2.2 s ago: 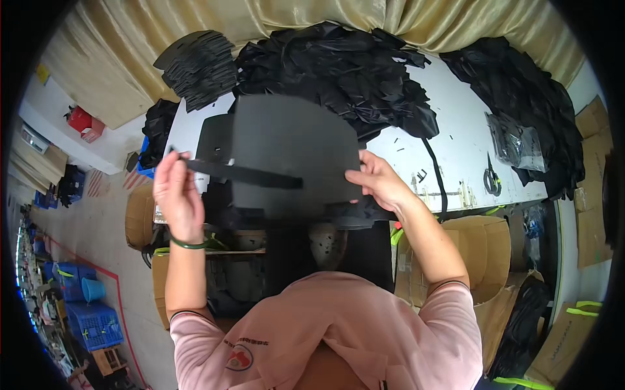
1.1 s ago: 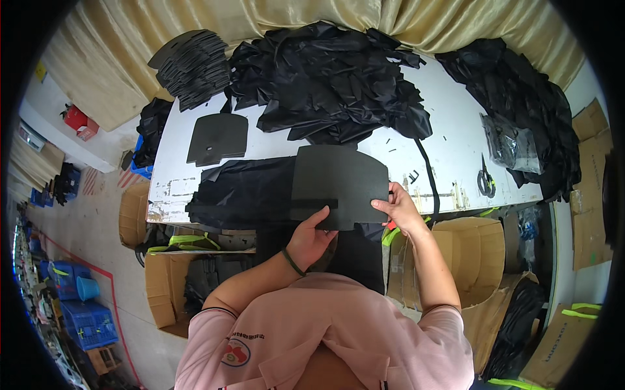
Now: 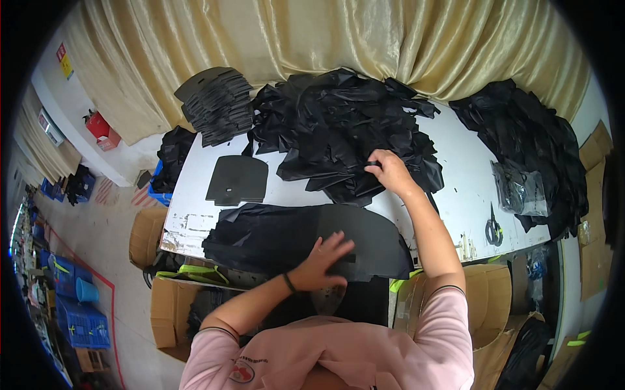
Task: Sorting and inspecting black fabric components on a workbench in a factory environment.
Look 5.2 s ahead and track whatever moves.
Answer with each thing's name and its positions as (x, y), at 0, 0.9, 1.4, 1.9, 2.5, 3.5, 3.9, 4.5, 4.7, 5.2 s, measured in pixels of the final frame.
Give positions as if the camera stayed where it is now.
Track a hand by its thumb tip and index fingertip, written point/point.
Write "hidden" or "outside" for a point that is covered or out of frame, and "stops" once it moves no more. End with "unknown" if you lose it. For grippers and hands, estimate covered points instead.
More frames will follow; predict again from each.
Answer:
black fabric piece with strap: (347, 174) (326, 235) (331, 236) (301, 228) (296, 240) (320, 231) (293, 209) (310, 238) (298, 238) (281, 236)
left hand: (344, 282)/(353, 245) (302, 226)/(314, 207) (303, 242)/(319, 228) (233, 215)/(229, 209) (241, 222)/(241, 220) (274, 247)/(282, 235) (203, 204)/(205, 194) (239, 258)/(245, 239) (258, 256)/(258, 232) (243, 210)/(242, 198)
right hand: (369, 169)/(373, 162) (335, 197)/(346, 172) (378, 159)/(384, 146) (411, 162)/(411, 152) (396, 183)/(394, 177) (379, 127)/(380, 119) (412, 171)/(410, 169) (386, 270)/(386, 260) (351, 255)/(348, 244) (285, 222)/(284, 230)

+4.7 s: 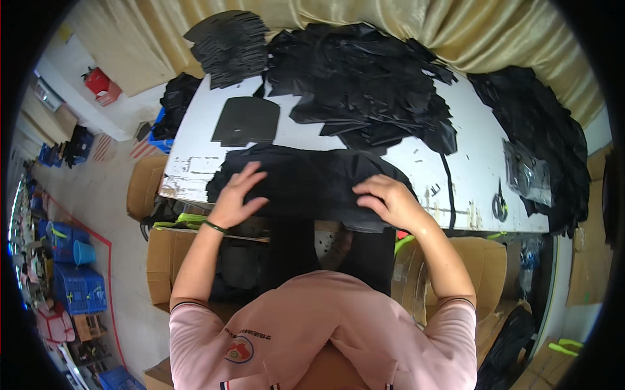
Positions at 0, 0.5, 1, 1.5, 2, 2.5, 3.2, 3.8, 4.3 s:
dark gray slotted foam panel: (247, 120) (247, 120) (246, 119) (317, 135) (318, 145) (367, 191) stops
black fabric piece with strap: (308, 182) (290, 180) stops
left hand: (263, 202)/(264, 176) (247, 154)/(247, 142) (237, 139)/(240, 125) (276, 168)/(291, 143) (231, 151)/(226, 124) (186, 173)/(178, 169) (351, 201)/(359, 197) (348, 209)/(356, 207) (349, 246)/(369, 209)
right hand: (364, 203)/(361, 191) (295, 164)/(294, 174) (291, 177)/(292, 179) (292, 150)/(286, 147) (370, 174)/(367, 164) (397, 207)/(403, 203) (401, 206)/(405, 200) (398, 213)/(403, 204) (405, 199)/(411, 196)

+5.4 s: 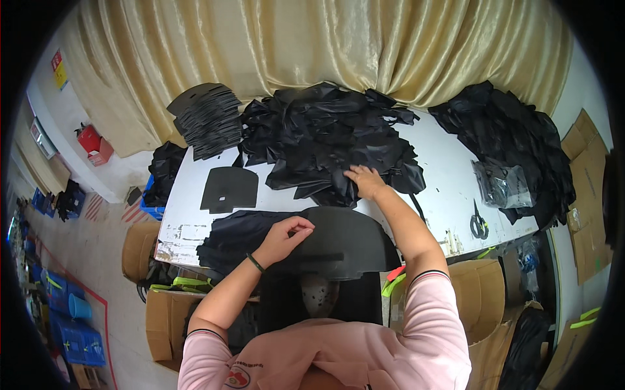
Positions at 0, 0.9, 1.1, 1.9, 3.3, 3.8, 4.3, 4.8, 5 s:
dark gray slotted foam panel: (230, 188) (230, 188) (230, 188) (230, 188) (230, 188) (230, 188) (230, 188) (230, 184) (228, 163)
black fabric piece with strap: (332, 177) (325, 196) (319, 179) (300, 163) (293, 244) stops
left hand: (309, 231)/(313, 227) (312, 201)/(310, 195) (298, 208)/(284, 208) (291, 182)/(289, 169) (279, 270)/(284, 252) (225, 220)/(224, 202) (225, 213)/(225, 194) (223, 206)/(223, 192) (218, 188)/(219, 174)
right hand: (361, 189)/(347, 173) (318, 162)/(312, 159) (336, 110)/(329, 109) (302, 103)/(293, 102) (270, 234)/(269, 236) (269, 241)/(267, 242) (269, 241)/(268, 241) (269, 245)/(269, 247) (266, 225)/(269, 228)

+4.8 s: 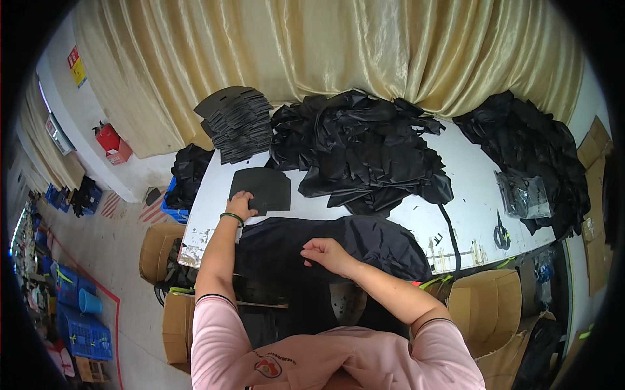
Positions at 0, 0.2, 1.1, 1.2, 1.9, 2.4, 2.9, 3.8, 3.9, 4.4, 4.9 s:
dark gray slotted foam panel: (262, 189) (266, 168) (355, 212) (364, 219) (372, 238) (386, 251) stops
black fabric piece with strap: hidden hidden hidden hidden hidden hidden hidden hidden hidden (351, 179) (349, 197)
left hand: (251, 211)/(251, 197) (248, 193)/(250, 179) (294, 238)/(312, 217) (293, 239)/(315, 218) (213, 220)/(207, 215) (264, 253)/(268, 254) (363, 266)/(372, 260) (376, 307)/(389, 280) (370, 299)/(387, 267) (368, 292)/(381, 261) (340, 204)/(338, 195)
right hand: (303, 253)/(302, 254) (302, 233)/(304, 236) (310, 228)/(311, 214) (323, 230)/(320, 216) (397, 248)/(400, 239) (412, 258)/(416, 250) (410, 263)/(413, 251) (419, 260)/(423, 254) (420, 241)/(425, 237) (373, 182)/(377, 171) (365, 241)/(358, 220)

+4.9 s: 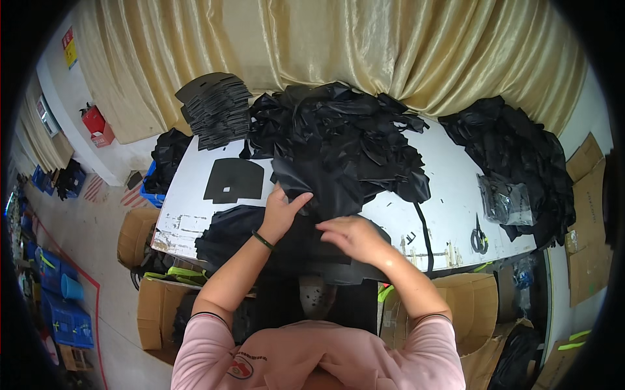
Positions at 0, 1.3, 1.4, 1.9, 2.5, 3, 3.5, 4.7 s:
dark gray slotted foam panel: (234, 179) (234, 179) (234, 179) (234, 179) (234, 179) (234, 179) (236, 179) (322, 229)
black fabric piece with strap: (317, 190) (313, 236) (316, 240) (300, 244) (283, 244) stops
left hand: (308, 197)/(307, 187) (226, 243)/(229, 235) (236, 254)/(240, 247) (238, 252)/(232, 239) (292, 273)/(292, 264) (221, 207)/(227, 193) (215, 197)/(217, 182) (280, 243)/(291, 223)
right hand: (329, 236)/(323, 214) (400, 263)/(399, 259) (400, 268)/(397, 265) (346, 292)/(340, 261) (285, 232)/(282, 239) (282, 243)/(281, 245) (281, 244)/(282, 245) (292, 238)/(291, 223)

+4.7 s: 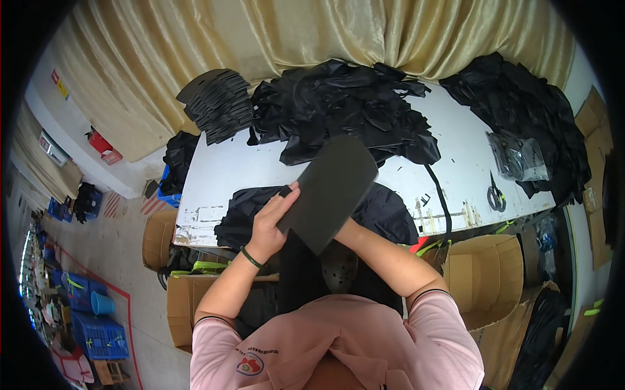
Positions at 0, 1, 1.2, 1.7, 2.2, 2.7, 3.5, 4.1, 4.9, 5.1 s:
dark gray slotted foam panel: (328, 193) (368, 212) (367, 212) (371, 203) (363, 211) (367, 210) (372, 210) (369, 204) (395, 240) (348, 238)
black fabric piece with strap: (303, 219) (303, 219) (303, 219) (303, 219) (303, 219) (303, 219) (303, 219) (303, 219) (268, 255) (227, 272)
stack of black fabric pieces and panels: hidden hidden hidden hidden hidden hidden hidden hidden (316, 254) (278, 267)
left hand: (291, 213)/(298, 191) (194, 217)/(189, 213) (208, 216)/(205, 215) (338, 230)/(359, 233) (351, 231)/(357, 224) (354, 266)/(364, 274) (360, 258)/(368, 225) (362, 251)/(366, 218) (286, 250)/(295, 243) (254, 263)/(258, 255)
right hand: (302, 207)/(299, 192) (394, 217)/(401, 209) (394, 217)/(400, 209) (401, 204)/(401, 198) (391, 216)/(395, 204) (393, 212)/(398, 199) (411, 197)/(403, 207) (404, 195)/(400, 199) (438, 233)/(440, 217) (394, 227)/(401, 196)

